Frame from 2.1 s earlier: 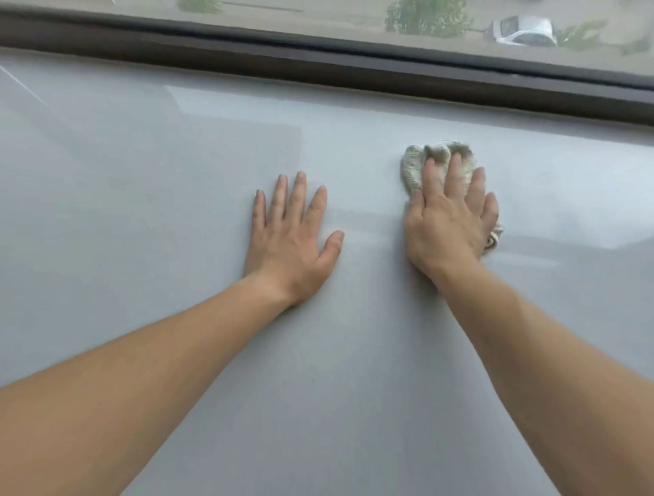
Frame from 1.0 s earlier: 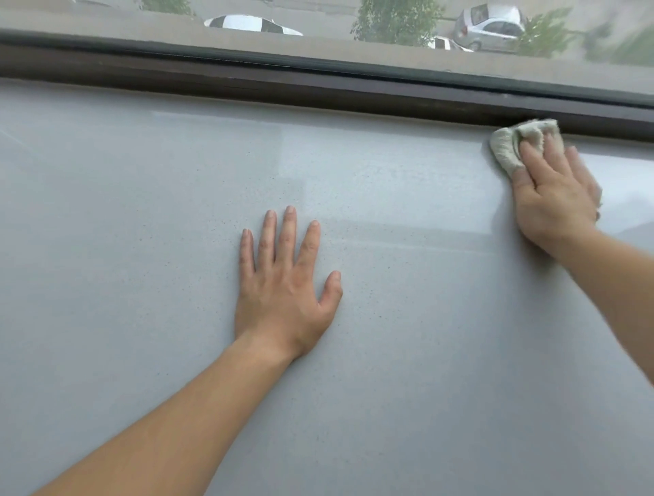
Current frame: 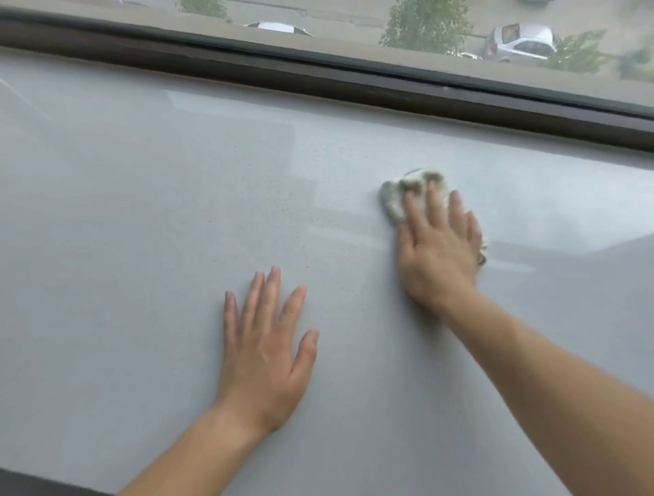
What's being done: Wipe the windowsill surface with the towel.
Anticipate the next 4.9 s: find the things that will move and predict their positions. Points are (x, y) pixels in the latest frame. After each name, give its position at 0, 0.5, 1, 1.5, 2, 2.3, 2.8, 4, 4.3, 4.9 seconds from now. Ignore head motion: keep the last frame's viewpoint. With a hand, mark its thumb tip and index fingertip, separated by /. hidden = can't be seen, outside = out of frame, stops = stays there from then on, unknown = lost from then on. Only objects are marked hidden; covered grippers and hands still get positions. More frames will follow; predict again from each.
small off-white towel: (424, 205) (395, 296) (394, 350) (385, 402) (390, 439) outside (498, 444) (474, 252) (515, 171) (476, 149)
left hand: (310, 332)/(300, 290) (320, 350)/(300, 300) (325, 360)/(304, 304) (288, 438)/(282, 365) (289, 446)/(281, 366) (318, 440)/(311, 392) (397, 412)/(380, 354) (419, 254)/(392, 215) (424, 258)/(401, 216) (423, 258)/(400, 216)
right hand: (404, 226)/(412, 191) (387, 335)/(376, 292) (389, 390)/(375, 344) (374, 437)/(363, 383) (375, 476)/(368, 420) outside/(376, 494) (492, 487)/(474, 430) (458, 283)/(449, 245) (489, 180)/(496, 153) (467, 165)/(458, 141)

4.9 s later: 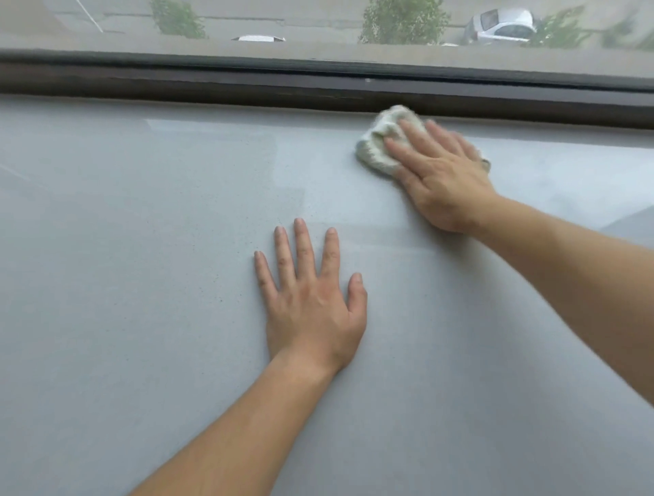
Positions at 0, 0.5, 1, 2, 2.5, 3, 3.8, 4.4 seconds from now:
small off-white towel: (406, 144) (478, 173) (523, 189) (607, 298) (618, 399) outside outside outside
left hand: (352, 276)/(326, 230) (355, 275)/(326, 225) (355, 276)/(327, 227) (428, 434)/(397, 367) (433, 445)/(395, 374) outside/(453, 440) outside/(545, 422) (593, 405)/(553, 339)
right hand: (397, 164)/(388, 137) (467, 191)/(464, 158) (506, 205)/(503, 171) (583, 328)/(577, 279) (600, 441)/(580, 373) outside outside outside/(643, 348)

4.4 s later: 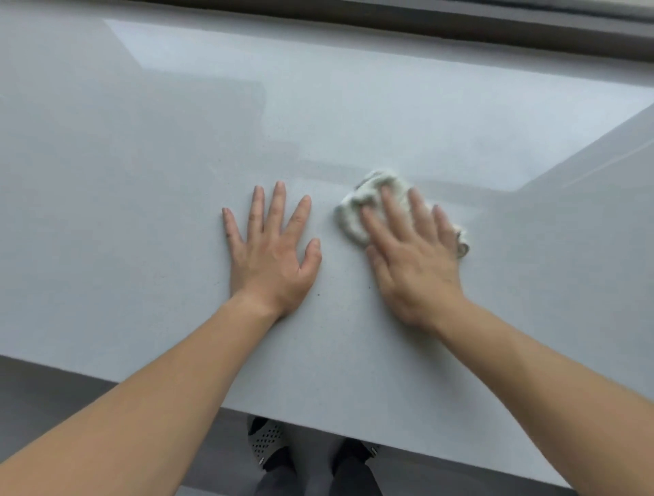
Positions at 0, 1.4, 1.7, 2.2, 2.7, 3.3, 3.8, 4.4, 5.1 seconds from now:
small off-white towel: (388, 212) (493, 62) (488, 86) (524, 124) (545, 181) (455, 335) (447, 388) (563, 374) (564, 329)
left hand: (314, 240)/(303, 196) (347, 169)/(337, 129) (345, 167)/(337, 126) (349, 169)/(336, 137) (380, 275)/(367, 225) (382, 274)/(369, 226) (388, 322)/(380, 271) (451, 319)/(443, 270) (477, 304)/(458, 254)
right hand: (374, 243)/(369, 206) (479, 77)/(481, 55) (477, 106)/(472, 81) (507, 140)/(509, 111) (521, 199)/(526, 164) (443, 373)/(436, 326) (430, 430)/(422, 378) (550, 405)/(540, 352) (553, 368)/(531, 323)

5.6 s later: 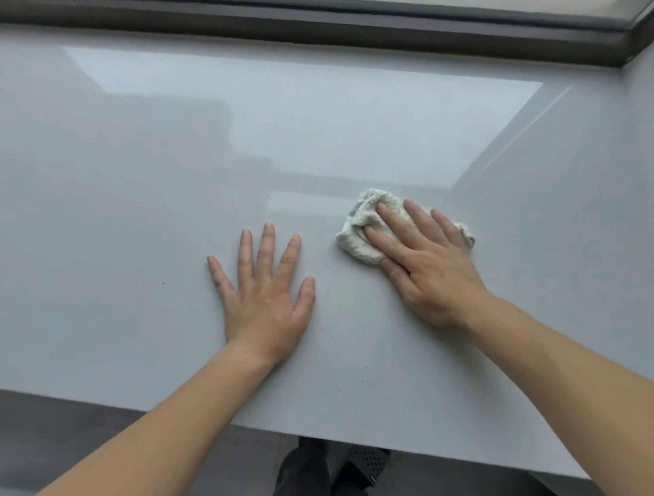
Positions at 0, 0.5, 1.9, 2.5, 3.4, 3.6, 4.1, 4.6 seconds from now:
small off-white towel: (389, 228) (423, 138) (511, 93) (461, 172) (456, 329) (497, 302) (574, 361) (535, 319)
left hand: (307, 279)/(294, 236) (348, 190)/(331, 148) (352, 193)/(332, 152) (355, 198)/(337, 161) (383, 289)/(372, 244) (385, 289)/(373, 243) (386, 292)/(388, 257) (433, 270)/(428, 236)
right hand: (385, 257)/(369, 227) (412, 156)/(407, 130) (491, 108)/(497, 85) (441, 196)/(444, 162) (444, 367)/(436, 318) (481, 332)/(474, 289) (549, 380)/(559, 336) (508, 348)/(517, 301)

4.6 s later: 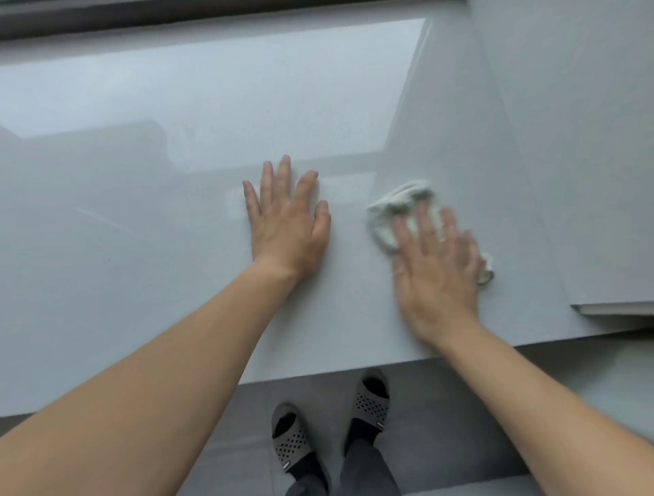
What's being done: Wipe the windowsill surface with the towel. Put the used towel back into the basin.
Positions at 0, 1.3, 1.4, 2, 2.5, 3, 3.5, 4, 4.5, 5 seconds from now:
small off-white towel: (417, 224) (401, 65) (426, 35) (443, 11) (471, 87) (477, 111) (519, 279) (354, 329) (216, 368) outside
left hand: (319, 204)/(312, 175) (337, 99)/(321, 71) (338, 98)/(322, 71) (340, 100)/(322, 64) (340, 100)/(322, 68) (340, 106)/(323, 74) (309, 271)/(291, 239) (217, 350)/(202, 314) (117, 422)/(121, 387) outside
right hand: (400, 256)/(402, 213) (396, 82)/(388, 61) (414, 51)/(416, 30) (430, 22)/(443, 1) (441, 96)/(468, 78) (461, 128)/(475, 103) (490, 312)/(504, 264) (329, 371)/(330, 331) (198, 397)/(204, 373) outside

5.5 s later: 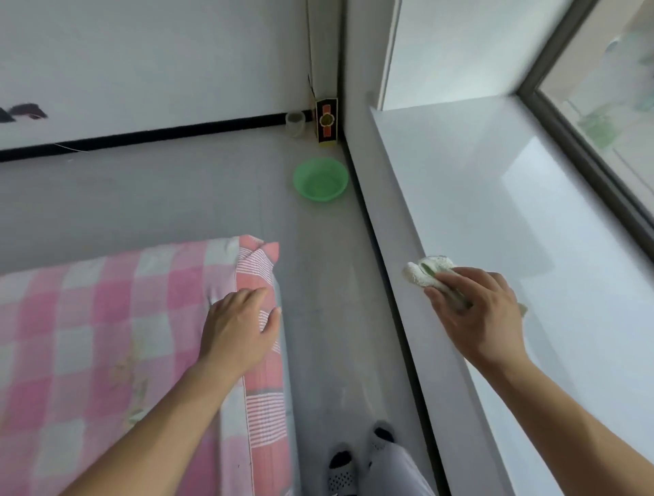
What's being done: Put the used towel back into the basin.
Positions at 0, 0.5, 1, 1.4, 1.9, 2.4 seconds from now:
small off-white towel: (447, 280) (340, 110) (298, 38) (301, 17) (311, 66) (316, 156)
left hand: (272, 311)/(262, 305) (239, 149)/(231, 155) (232, 57)/(227, 61) (260, 22)/(258, 30) (285, 61)/(288, 66) (303, 140)/(307, 141)
right hand: (433, 289)/(435, 279) (330, 112)/(337, 115) (290, 37)/(298, 43) (294, 14)/(301, 22) (305, 64)/(310, 70) (313, 153)/(316, 156)

